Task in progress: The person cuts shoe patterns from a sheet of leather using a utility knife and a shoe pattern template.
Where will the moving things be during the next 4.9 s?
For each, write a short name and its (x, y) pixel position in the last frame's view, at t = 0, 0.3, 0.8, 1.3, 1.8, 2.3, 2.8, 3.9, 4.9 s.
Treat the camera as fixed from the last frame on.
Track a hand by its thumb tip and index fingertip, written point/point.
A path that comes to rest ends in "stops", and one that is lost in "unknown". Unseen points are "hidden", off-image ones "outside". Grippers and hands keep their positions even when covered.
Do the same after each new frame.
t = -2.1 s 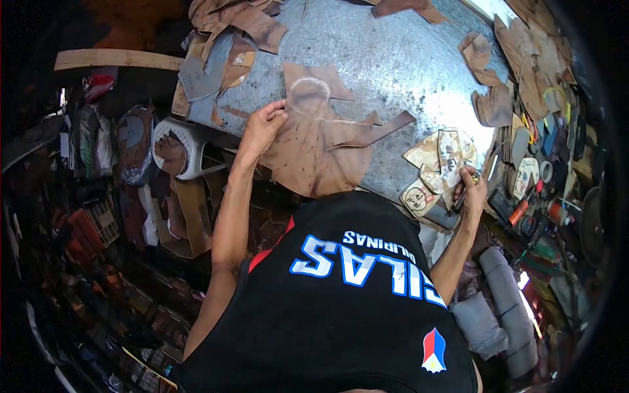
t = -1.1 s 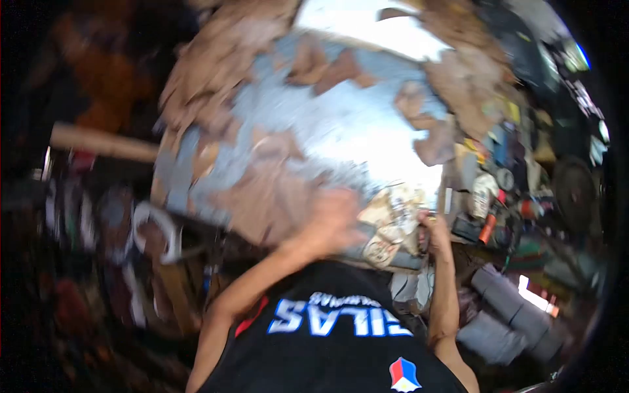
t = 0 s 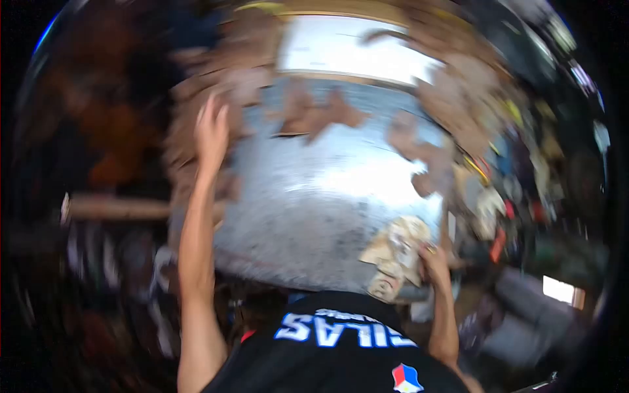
utility knife: (425, 263) (439, 234) (456, 187) (467, 148) (462, 148) (475, 149) hidden (487, 161) (405, 239)
brown leather shoe upper cutout: hidden (474, 126) (474, 126) (474, 126) (474, 126) (473, 125) (473, 123) (469, 124) (341, 212)
left hand: (225, 108)/(214, 94) (338, 165)/(328, 146) (346, 169)/(335, 150) (347, 167)/(334, 150) (348, 168)/(335, 150) (347, 168)/(335, 151) (348, 168)/(336, 150) (348, 167)/(335, 150) (304, 204)/(306, 192)
right hand: (420, 250)/(418, 253) (436, 230)/(438, 228) (453, 137)/(456, 129) (446, 130)/(445, 127) (440, 133)/(438, 126) (472, 150)/(476, 146) (484, 142)/(486, 141) (487, 139)/(487, 145) (395, 239)/(405, 221)

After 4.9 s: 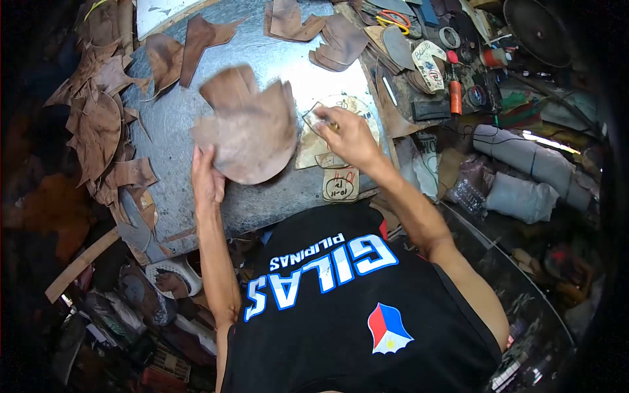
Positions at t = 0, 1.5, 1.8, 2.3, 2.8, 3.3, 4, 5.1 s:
utility knife: (328, 123) (476, 81) (445, 95) (458, 50) (259, 222) (195, 280) hidden (383, 105)
large beige shoe template with markings: (337, 152) (400, 91) (400, 28) outside (198, 154) (171, 260) (131, 287) (131, 287)
small stained beige template: (319, 123) (306, 168) (306, 167) (304, 166) hidden hidden hidden (299, 172)
left hand: (201, 145)/(205, 132) (316, 198)/(307, 169) (314, 196)/(306, 169) (316, 195)/(307, 165) (207, 241)/(200, 224) (179, 314)/(176, 307) (139, 317)/(142, 311) (145, 253)/(151, 260)
right hand: (316, 127)/(319, 103) (456, 75)/(454, 78) (447, 63)/(443, 61) (462, 26)/(455, 22) (225, 203)/(227, 198) (185, 282)/(185, 272) (187, 284)/(189, 274) (372, 98)/(367, 104)

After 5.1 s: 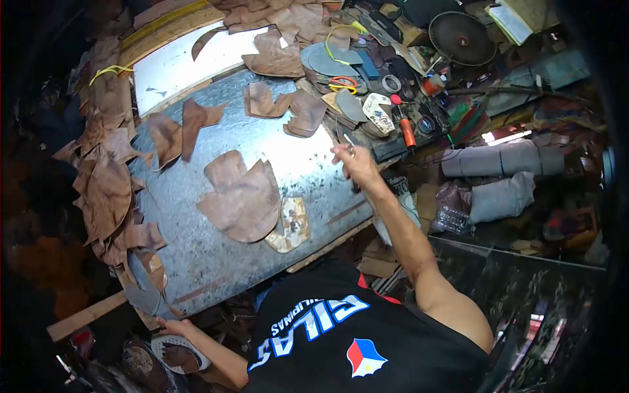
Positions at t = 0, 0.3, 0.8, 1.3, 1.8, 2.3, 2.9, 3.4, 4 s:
utility knife: (346, 152) (368, 96) (362, 75) (398, 61) (375, 51) (355, 63) hidden hidden hidden
small stained beige template: (291, 224) (291, 224) (291, 224) (291, 224) (291, 224) (291, 224) (289, 222) (286, 221) (328, 198)
gray shoe template: (330, 59) (330, 59) (329, 60) (370, 40) (349, 28) (324, 58) (319, 62) stops
left hand: (153, 318)/(158, 327) (153, 320)/(159, 320) (150, 321)/(160, 326) (152, 319)/(161, 325) (150, 314)/(158, 319) (155, 320)/(163, 318) (161, 315)/(170, 318) (171, 307)/(178, 295) (225, 321)/(233, 328)
right hand: (336, 149)/(334, 155) (360, 75)/(358, 80) (355, 57)/(357, 59) (401, 45)/(398, 46) (379, 36)/(376, 37) (347, 46)/(342, 47) (268, 247)/(267, 239) (277, 253)/(282, 225) (316, 219)/(321, 206)

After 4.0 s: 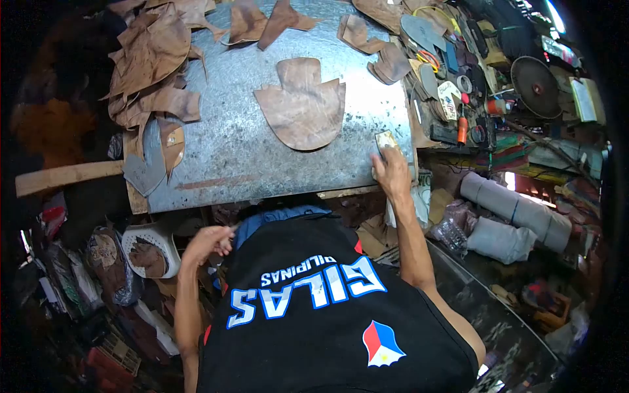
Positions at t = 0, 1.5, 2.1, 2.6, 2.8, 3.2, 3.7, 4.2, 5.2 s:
utility knife: hidden (247, 179) hidden hidden hidden hidden hidden hidden (395, 202)
large beige shoe template with markings: (103, 251) (103, 251) (103, 251) (103, 251) (103, 251) (103, 252) (85, 263) hidden hidden
small stained beige template: (386, 143) hidden hidden hidden hidden hidden hidden hidden (398, 155)
gray shoe template: hidden hidden hidden (102, 258) (102, 258) (102, 258) (99, 257) (94, 255) (360, 171)
left hand: (227, 226)/(232, 237) (222, 280)/(222, 282) (124, 274)/(123, 265) (120, 264)/(118, 257) (123, 264)/(121, 257) (119, 263)/(118, 258) (102, 269)/(104, 263) (101, 246)/(105, 240) (273, 106)/(269, 85)
right hand: (370, 156)/(378, 147) (212, 169)/(213, 170) (201, 177)/(214, 181) (158, 200)/(169, 209) (162, 195)/(175, 204) (171, 195)/(186, 200) (196, 178)/(213, 186) (180, 202)/(193, 200) (394, 183)/(394, 183)

